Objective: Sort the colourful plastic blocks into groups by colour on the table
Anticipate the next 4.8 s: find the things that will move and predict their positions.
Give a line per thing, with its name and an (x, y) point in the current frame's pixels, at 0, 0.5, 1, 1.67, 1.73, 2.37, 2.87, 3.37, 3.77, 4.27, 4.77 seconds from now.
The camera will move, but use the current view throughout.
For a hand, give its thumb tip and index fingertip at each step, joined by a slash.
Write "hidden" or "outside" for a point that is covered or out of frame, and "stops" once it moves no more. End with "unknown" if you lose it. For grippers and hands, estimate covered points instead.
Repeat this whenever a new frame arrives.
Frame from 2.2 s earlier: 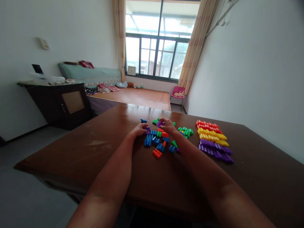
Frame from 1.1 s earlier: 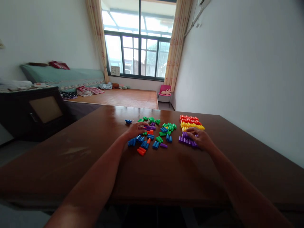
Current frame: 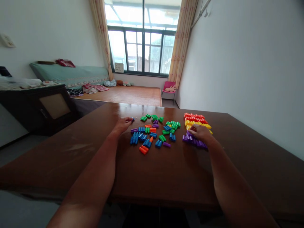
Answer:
purple plastic block: (134, 130) (135, 128) (162, 136) (195, 133) (195, 133) hidden hidden hidden hidden hidden hidden
purple plastic block: (155, 122) (155, 122) (155, 122) (155, 122) (155, 122) (155, 122) (156, 126) (173, 133) (205, 129) (205, 125) hidden
left hand: (134, 123)/(134, 121) (139, 132)/(139, 127) (163, 140)/(162, 132) (156, 131)/(157, 128) (154, 129)/(155, 126) (151, 124)/(153, 122) (155, 128)/(157, 126) (174, 131)/(174, 121) (168, 128)/(167, 122) (161, 128)/(163, 126) (161, 135)/(162, 135)
right hand: (189, 132)/(191, 133) (178, 132)/(177, 132) (162, 139)/(163, 137) (197, 136)/(197, 135) (196, 136)/(197, 135) (185, 126)/(186, 128) (182, 128)/(183, 129) (173, 130)/(168, 128) (203, 127)/(202, 126) (203, 124)/(200, 123) (172, 135)/(166, 129)

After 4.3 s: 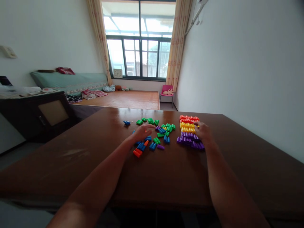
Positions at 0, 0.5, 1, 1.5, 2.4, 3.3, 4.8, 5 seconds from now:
blue plastic block: hidden hidden hidden hidden hidden (139, 141) (214, 131) (212, 131)
left hand: (154, 131)/(157, 129) (155, 138)/(156, 138) (138, 135)/(138, 133) (136, 133)/(139, 132) (137, 131)/(138, 130) stops
right hand: (196, 126)/(193, 124) (166, 138)/(160, 132) (161, 140)/(158, 133) (173, 129)/(168, 126) (165, 141)/(163, 136) (139, 144)/(135, 141) (217, 132)/(214, 128) (215, 129)/(218, 128)

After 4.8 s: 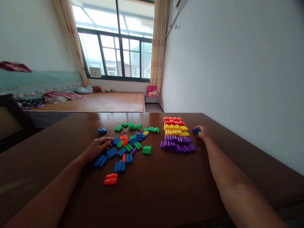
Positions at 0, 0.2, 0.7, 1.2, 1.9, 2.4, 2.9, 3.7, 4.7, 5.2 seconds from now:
blue plastic block: (112, 153) (112, 153) (112, 153) (112, 153) (112, 153) (111, 153) (201, 126) (201, 132) (196, 134) (196, 134)
right hand: (199, 132)/(195, 128) (197, 129)/(199, 127) (200, 131)/(199, 127) (201, 133)/(197, 129) (127, 147)/(120, 145) (113, 158)/(103, 153) (197, 127)/(201, 125) (197, 131)/(203, 128) (171, 124)/(167, 121) (137, 132)/(138, 131)

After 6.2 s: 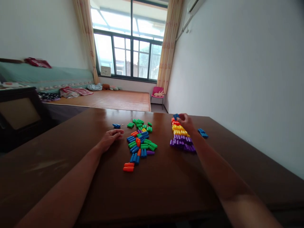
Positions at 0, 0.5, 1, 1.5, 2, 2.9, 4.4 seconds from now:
blue plastic block: (176, 117) (207, 130) stops
left hand: (124, 133)/(124, 132) (125, 133)/(125, 132) (125, 134)/(125, 133) (133, 141)/(136, 136) (133, 141)/(133, 137) (132, 140)/(132, 138) (131, 145)/(132, 137)
right hand: (178, 120)/(179, 117) (209, 129)/(212, 132) (211, 128)/(209, 130) (203, 121)/(201, 120) (160, 132)/(156, 128) unknown

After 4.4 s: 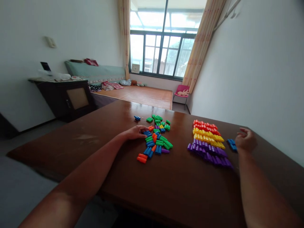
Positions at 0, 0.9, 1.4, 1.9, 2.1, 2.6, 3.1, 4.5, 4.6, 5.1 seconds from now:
blue plastic block: (147, 134) (194, 115) (249, 150) (246, 152) stops
blue plastic block: hidden hidden (157, 131) (157, 131) (158, 131) (160, 131) (165, 132) hidden hidden hidden
blue plastic block: (137, 118) (137, 118) (137, 118) (137, 118) (137, 118) (137, 118) (137, 118) (138, 120) (141, 120) (168, 132)
left hand: (147, 138)/(149, 130) (154, 133)/(154, 129) (146, 129)/(147, 128) (152, 131)/(157, 130) (154, 134)/(161, 134) (157, 134)/(158, 133) (159, 132)/(159, 133) (139, 121)/(141, 120) (142, 122)/(143, 121) (169, 129)/(170, 128)
right hand: (243, 136)/(240, 128) (197, 118)/(196, 114) (251, 152)/(252, 152) (256, 143)/(254, 138) (253, 139)/(252, 133) (185, 125)/(182, 119) (170, 133)/(166, 128) (207, 127)/(207, 127) (199, 127)/(198, 126) (171, 136)/(167, 126)

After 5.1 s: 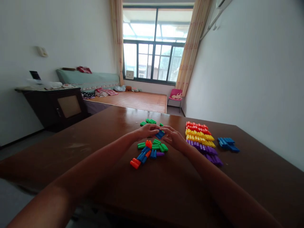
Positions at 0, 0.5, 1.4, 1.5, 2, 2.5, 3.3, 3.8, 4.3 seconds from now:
blue plastic block: (160, 134) (167, 132) hidden hidden hidden hidden hidden hidden hidden
blue plastic block: (142, 156) (142, 156) (142, 156) (142, 156) (142, 156) (147, 143) (159, 142) (172, 137) (247, 150)
left hand: (161, 132)/(162, 131) (164, 132)/(163, 129) (144, 135)/(146, 134) (148, 141)/(151, 139) (145, 152)/(150, 145) (146, 149)/(152, 139) (163, 150)/(165, 138) (159, 138)/(160, 139) (142, 129)/(142, 129)
right hand: (163, 138)/(159, 129) (169, 136)/(169, 127) unknown

